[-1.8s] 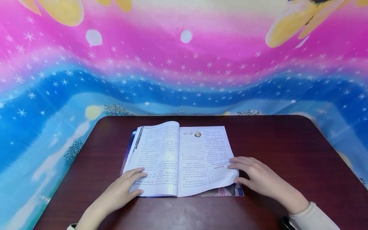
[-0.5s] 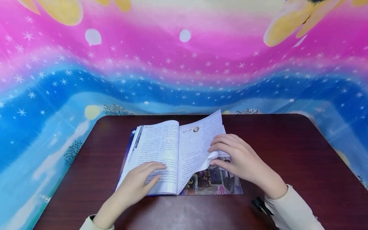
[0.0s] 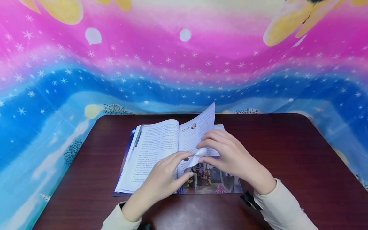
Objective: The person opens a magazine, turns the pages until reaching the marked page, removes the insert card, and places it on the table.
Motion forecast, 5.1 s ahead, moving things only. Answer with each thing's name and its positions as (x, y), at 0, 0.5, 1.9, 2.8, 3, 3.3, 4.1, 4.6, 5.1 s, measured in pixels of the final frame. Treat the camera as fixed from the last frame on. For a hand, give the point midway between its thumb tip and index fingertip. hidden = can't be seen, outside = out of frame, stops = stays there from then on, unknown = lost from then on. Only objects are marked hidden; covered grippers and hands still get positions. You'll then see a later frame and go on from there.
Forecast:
left hand: (195, 164) (193, 158) (141, 162) (132, 171) (130, 172) (129, 171) (147, 177) (146, 180) (146, 180)
right hand: (200, 155) (198, 153) (221, 166) (232, 176) (233, 177) (233, 177) (233, 177) (232, 174) (228, 166)

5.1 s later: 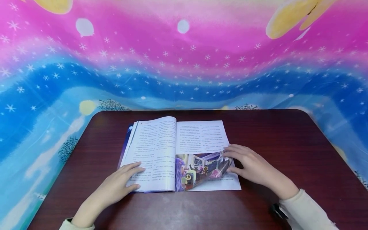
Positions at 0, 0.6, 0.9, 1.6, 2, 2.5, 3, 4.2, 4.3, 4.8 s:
left hand: (143, 178) (154, 171) (168, 167) (198, 161) (200, 157) (193, 155) (174, 156) (133, 167) (132, 167) (127, 173)
right hand: (227, 164) (217, 155) (214, 153) (203, 150) (201, 150) (200, 149) (210, 150) (227, 170) (228, 171) (232, 177)

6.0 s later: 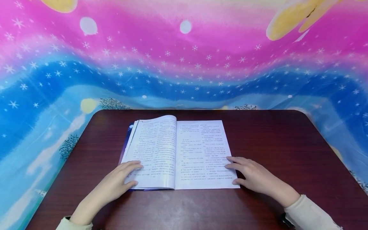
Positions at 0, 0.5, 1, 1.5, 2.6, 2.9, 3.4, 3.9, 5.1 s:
right hand: (232, 176) (231, 175) (229, 169) (225, 159) (208, 151) (205, 151) (203, 152) (204, 150) (227, 166)

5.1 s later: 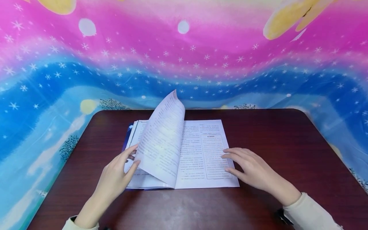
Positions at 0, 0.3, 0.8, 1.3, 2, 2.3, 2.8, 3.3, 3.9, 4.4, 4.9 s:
left hand: (140, 155) (135, 160) (130, 166) (128, 172) (138, 178) (138, 179) (138, 179) (138, 179) (150, 171) (181, 163) (198, 159)
right hand: (227, 165) (229, 170) (231, 176) (231, 177) (231, 177) (230, 176) (229, 173) (227, 169) (219, 157) (208, 152) (203, 149)

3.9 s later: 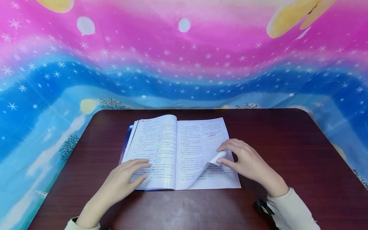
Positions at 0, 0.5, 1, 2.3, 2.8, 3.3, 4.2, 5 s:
left hand: (151, 172) (181, 165) (199, 161) (172, 157) (153, 157) (141, 159) (129, 169) (129, 175)
right hand: (220, 158) (210, 153) (204, 151) (215, 154) (223, 161) (229, 168) (236, 178) (235, 178)

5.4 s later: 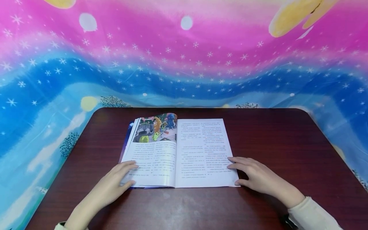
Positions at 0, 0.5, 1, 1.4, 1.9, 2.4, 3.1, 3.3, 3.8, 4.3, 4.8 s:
left hand: (138, 175) (138, 177) (138, 176) (138, 176) (143, 169) (166, 162) (196, 159) (197, 156) (189, 150) (168, 149) (148, 154)
right hand: (234, 177) (234, 175) (230, 170) (226, 164) (220, 156) (211, 152) (201, 149) (200, 149) (201, 144) (209, 151) (220, 159)

